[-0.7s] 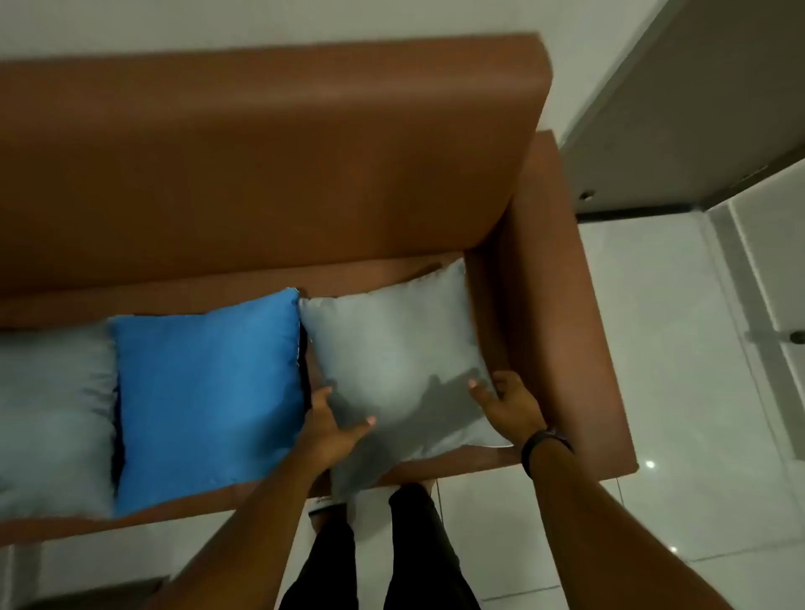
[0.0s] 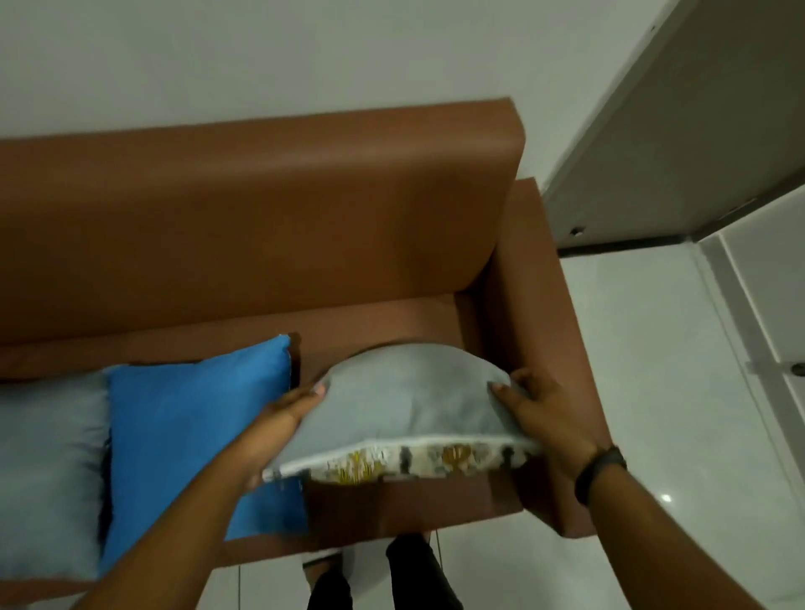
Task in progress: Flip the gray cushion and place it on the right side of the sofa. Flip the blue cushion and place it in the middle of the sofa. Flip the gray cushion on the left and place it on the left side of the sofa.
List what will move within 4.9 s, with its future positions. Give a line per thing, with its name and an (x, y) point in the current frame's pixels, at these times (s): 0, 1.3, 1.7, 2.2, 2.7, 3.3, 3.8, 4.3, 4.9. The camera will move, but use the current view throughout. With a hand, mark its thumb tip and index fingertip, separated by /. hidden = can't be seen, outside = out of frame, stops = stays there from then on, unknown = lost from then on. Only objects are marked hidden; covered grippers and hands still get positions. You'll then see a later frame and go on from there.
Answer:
gray and cream floral cushion: (409, 415) (329, 281) outside stops
blue cushion with fan pattern: (199, 447) (199, 447) (208, 445) (152, 418) (170, 308) (190, 296) stops
gray and cream floral cushion: (50, 475) (50, 475) (50, 475) (50, 475) (50, 475) (50, 475) (104, 453) (74, 485) (72, 321)
left hand: (325, 385)/(331, 396) (331, 354)/(296, 322) (137, 488)/(123, 474) (19, 400)/(58, 417) (51, 284)/(45, 288) (153, 388)/(131, 323) outside outside outside
right hand: (491, 382)/(504, 383) (394, 335)/(446, 321) (230, 494)/(277, 451) (224, 365)/(237, 401) (202, 261)/(248, 265) (201, 379)/(197, 312) (45, 512)/(76, 485) outside/(3, 473) outside/(10, 305)

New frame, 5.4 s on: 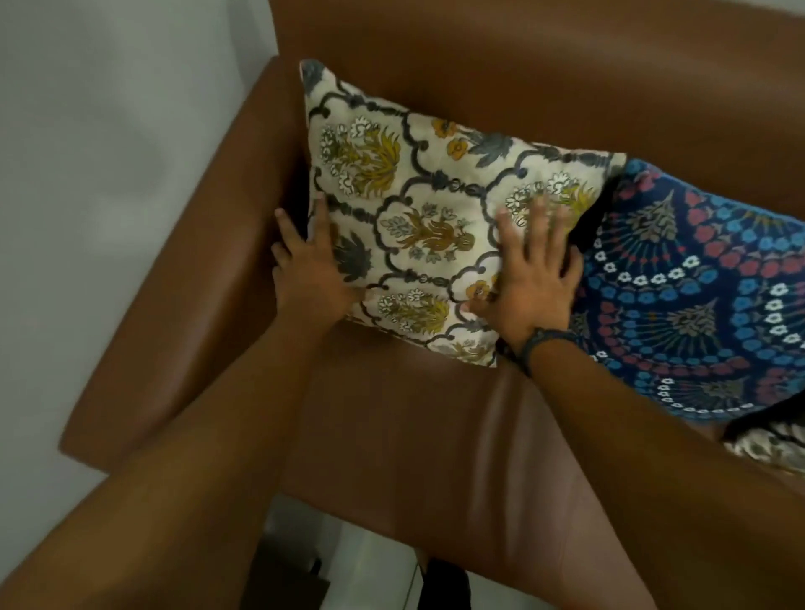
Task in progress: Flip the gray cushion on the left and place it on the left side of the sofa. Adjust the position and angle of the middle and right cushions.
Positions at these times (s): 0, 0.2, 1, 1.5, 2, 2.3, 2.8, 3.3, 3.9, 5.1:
gray and cream floral cushion: (772, 443) (772, 443) (772, 443) (772, 443) (772, 443) (772, 443) (772, 443) (772, 443) outside outside
blue cushion with fan pattern: (692, 296) (692, 296) (692, 296) (692, 296) (692, 296) (692, 296) (692, 277) (697, 274) (725, 302) (725, 302)
gray and cream floral cushion: (434, 226) (434, 227) (336, 194) (345, 216) (327, 211) (291, 218) (291, 218) (291, 218) (291, 218) hidden
left hand: (379, 294)/(327, 198) (400, 304)/(397, 203) (345, 257)/(212, 253) (352, 277)/(237, 260) (381, 300)/(295, 300) (639, 332)/(589, 234) (658, 332)/(571, 232) (636, 341)/(543, 276) outside outside
right hand: (470, 302)/(510, 211) (441, 331)/(480, 236) (380, 184)/(327, 70) (393, 209)/(335, 118) (442, 276)/(505, 186) (740, 365)/outside (800, 335)/outside (754, 316)/outside outside outside

